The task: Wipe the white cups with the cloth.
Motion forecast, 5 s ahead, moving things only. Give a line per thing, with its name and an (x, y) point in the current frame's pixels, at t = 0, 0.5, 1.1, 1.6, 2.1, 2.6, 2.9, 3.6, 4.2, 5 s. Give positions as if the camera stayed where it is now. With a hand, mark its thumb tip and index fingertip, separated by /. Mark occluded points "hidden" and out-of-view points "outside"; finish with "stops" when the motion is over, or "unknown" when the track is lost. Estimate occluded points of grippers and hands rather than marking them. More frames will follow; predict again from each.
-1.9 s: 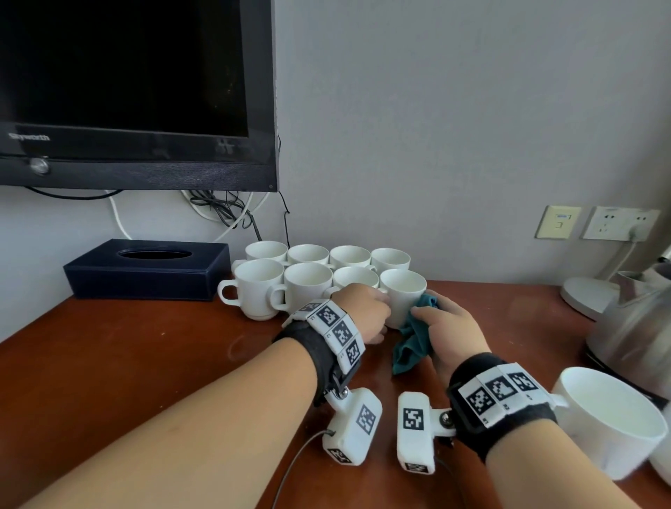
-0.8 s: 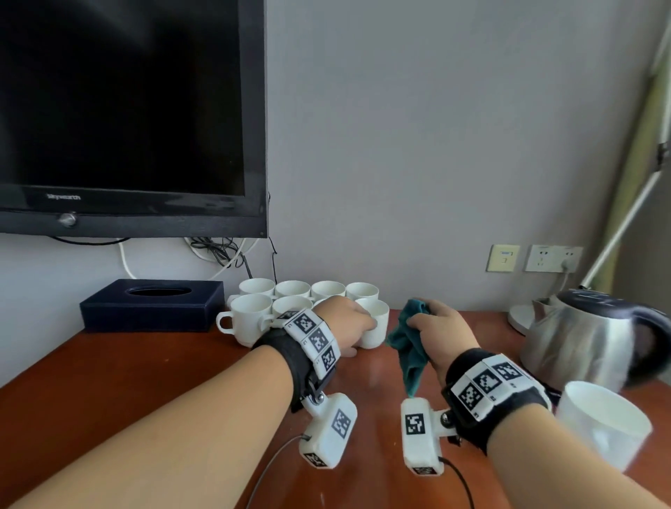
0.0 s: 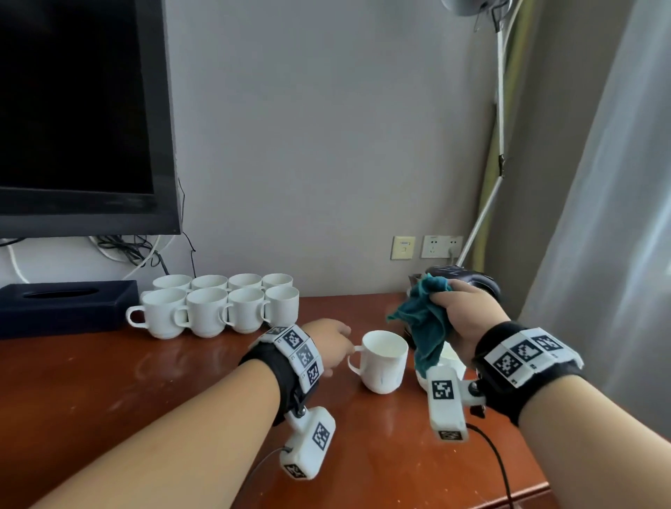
teal cloth: (426, 318) (444, 331) (441, 333) (334, 330) (279, 328) (274, 332) (268, 342) (267, 332) (268, 337) (258, 328)
white cup: (383, 362) (390, 361) (370, 352) (201, 335) (135, 338) (157, 339) (163, 343) (159, 346) (153, 348) (150, 348)
left hand: (351, 346)/(350, 328) (358, 357)/(361, 351) (345, 331)/(344, 348) (212, 307)/(218, 323) (173, 324)/(170, 339) (183, 325)/(186, 336) (182, 329)/(183, 343) (195, 328)/(191, 351) (196, 328)/(193, 351) (209, 336)/(197, 328)
right hand: (431, 299)/(422, 288) (450, 309)/(436, 288) (442, 288)/(431, 299) (331, 326)/(327, 315) (280, 323)/(277, 313) (275, 321)/(263, 320) (270, 324)/(265, 322) (265, 330)/(261, 318) (256, 332)/(259, 322) (251, 330)/(266, 316)

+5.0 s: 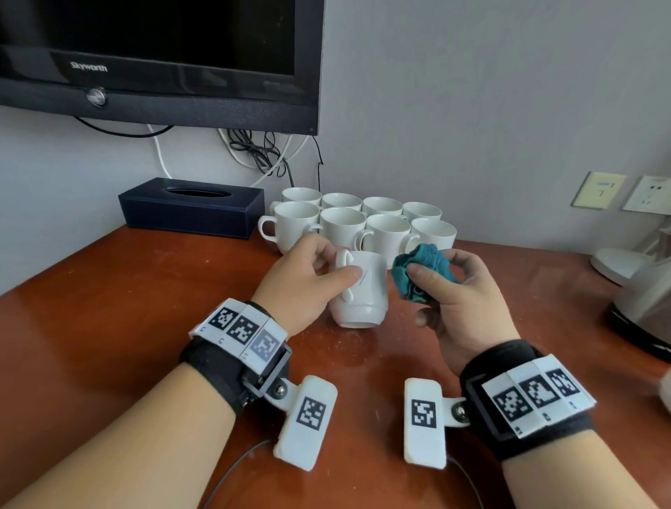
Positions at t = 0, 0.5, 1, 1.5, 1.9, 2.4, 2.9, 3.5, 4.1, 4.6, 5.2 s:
teal cloth: (420, 270) (406, 277) (399, 282) (403, 282) (400, 274) (388, 286) (400, 279) (412, 271) (411, 276) (388, 278) (409, 277)
white cup: (360, 289) (364, 288) (360, 286) (369, 290) (371, 288) (363, 283) (372, 289) (381, 299) (383, 308) (372, 303) (379, 308)
left hand: (360, 268)/(343, 255) (377, 319)/(375, 248) (372, 323)/(362, 243) (380, 323)/(376, 246) (374, 328)/(374, 240) (372, 317)/(364, 241) (377, 321)/(373, 241) (380, 332)/(381, 252) (392, 343)/(394, 263) (383, 328)/(377, 266) (393, 343)/(385, 261)
right hand: (412, 270)/(431, 254) (403, 278)/(405, 252) (396, 283)/(394, 267) (399, 277)/(399, 260) (398, 270)/(397, 245) (385, 283)/(379, 263) (394, 274)/(390, 249) (405, 263)/(407, 235) (407, 264)/(407, 235) (387, 281)/(382, 254) (405, 268)/(399, 241)

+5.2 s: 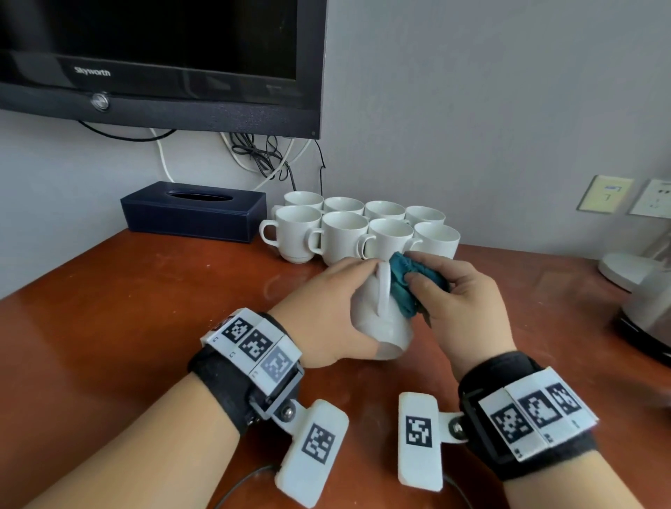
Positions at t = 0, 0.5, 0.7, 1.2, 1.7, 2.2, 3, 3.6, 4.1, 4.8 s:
teal cloth: (411, 282) (390, 298) (411, 283) (397, 294) (393, 299) (389, 300) (390, 300) (399, 293) (416, 283) (418, 283)
white cup: (381, 314) (359, 295) (380, 314) (361, 292) (360, 298) (357, 304) (358, 316) (364, 312) (375, 309) (375, 302)
left hand: (395, 351)/(387, 266) (383, 333)/(369, 261) (392, 349)/(382, 264) (381, 326)/(364, 250) (367, 323)/(357, 263) (375, 329)/(359, 256) (362, 342)/(358, 265) (371, 338)/(357, 263) (373, 338)/(365, 260) (376, 332)/(360, 257)
right hand: (408, 273)/(402, 246) (394, 290)/(387, 272) (411, 275)/(404, 258) (404, 285)/(394, 269) (400, 292)/(389, 279) (394, 291)/(382, 279) (395, 291)/(384, 279) (403, 284)/(392, 273) (418, 273)/(408, 262) (421, 276)/(409, 266)

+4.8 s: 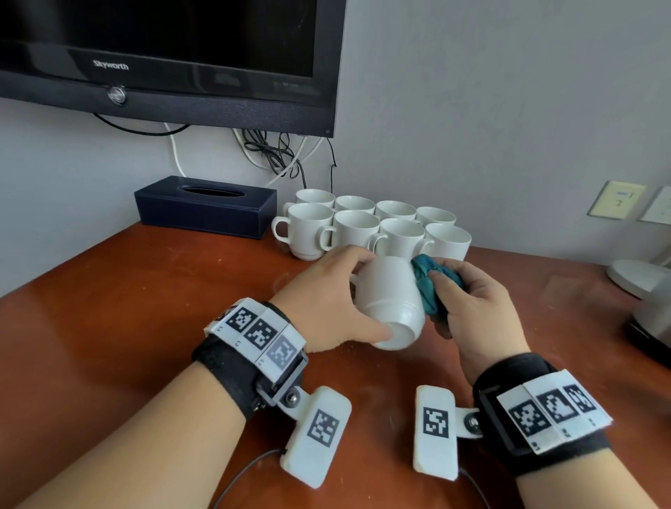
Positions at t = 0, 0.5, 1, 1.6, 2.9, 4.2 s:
teal cloth: (431, 283) (414, 300) (402, 302) (410, 288) (416, 286) (418, 286)
white cup: (389, 301) (374, 307) (369, 311) (365, 276) (371, 280) (371, 273)
left hand: (390, 331)/(374, 256) (379, 338)/(358, 277) (379, 349)/(366, 271) (385, 315)/(346, 244) (393, 321)/(367, 246) (402, 310)/(369, 230)
right hand: (435, 277)/(422, 266) (417, 289)/(405, 284) (407, 291)/(398, 285) (412, 284)/(404, 270) (416, 276)/(412, 271) (419, 274)/(412, 272)

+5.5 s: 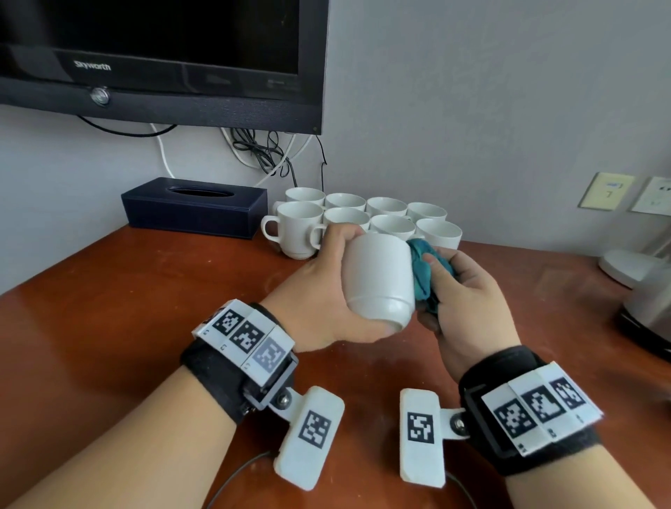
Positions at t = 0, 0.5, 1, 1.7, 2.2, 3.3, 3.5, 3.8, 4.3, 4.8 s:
teal cloth: (426, 273) (430, 310) (427, 326) (417, 338) (431, 325) (531, 323) (523, 306) (507, 288) (489, 265) (477, 260)
white cup: (377, 280) (362, 263) (374, 273) (360, 283) (398, 283) (520, 277) (510, 268) (498, 254) (477, 234) (463, 226)
left hand: (396, 331)/(362, 233) (383, 300)/(344, 222) (379, 309)/(366, 236) (370, 263)/(368, 268) (403, 243)/(386, 264) (507, 279)/(500, 273) (484, 245)/(482, 236) (470, 241)/(453, 216) (467, 242)/(438, 225) (459, 245)/(440, 227)
right hand: (427, 261)/(413, 258) (437, 276)/(419, 279) (418, 261)/(414, 275) (401, 264)/(393, 283) (421, 255)/(423, 277) (530, 269)/(525, 285) (524, 258)/(520, 278) (512, 243)/(511, 264) (487, 227)/(484, 243) (470, 227)/(467, 236)

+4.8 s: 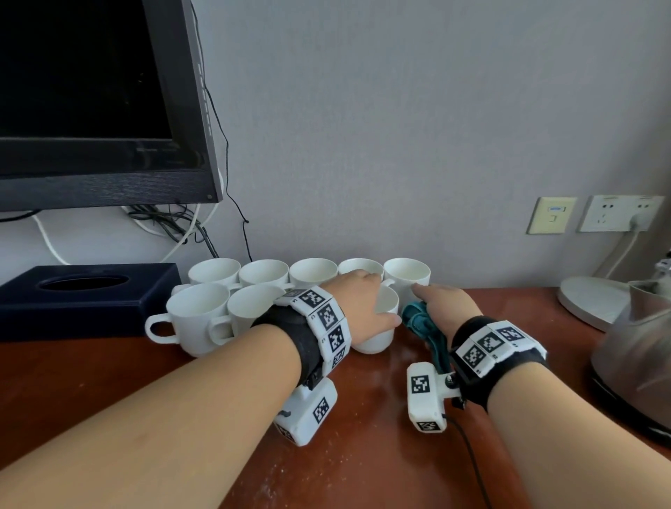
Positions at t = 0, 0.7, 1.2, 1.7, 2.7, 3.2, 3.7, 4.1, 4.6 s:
teal cloth: (424, 326) (460, 308) outside outside outside (416, 428) (314, 393) (312, 411) (318, 425)
white cup: outside outside outside outside (545, 472) (297, 427) (235, 408) (239, 409) (247, 403)
left hand: (398, 317)/(376, 292) (472, 327)/(446, 301) outside/(620, 369) outside/(670, 490) (565, 429)/(534, 473) (251, 383)/(239, 435) (178, 376)/(174, 421) (186, 383)/(186, 425) (210, 392)/(214, 409)
right hand: (411, 287)/(410, 297) (461, 282)/(453, 288) outside outside outside (413, 381)/(393, 373) (330, 396)/(321, 365) (316, 392)/(323, 375) (327, 375)/(324, 368)

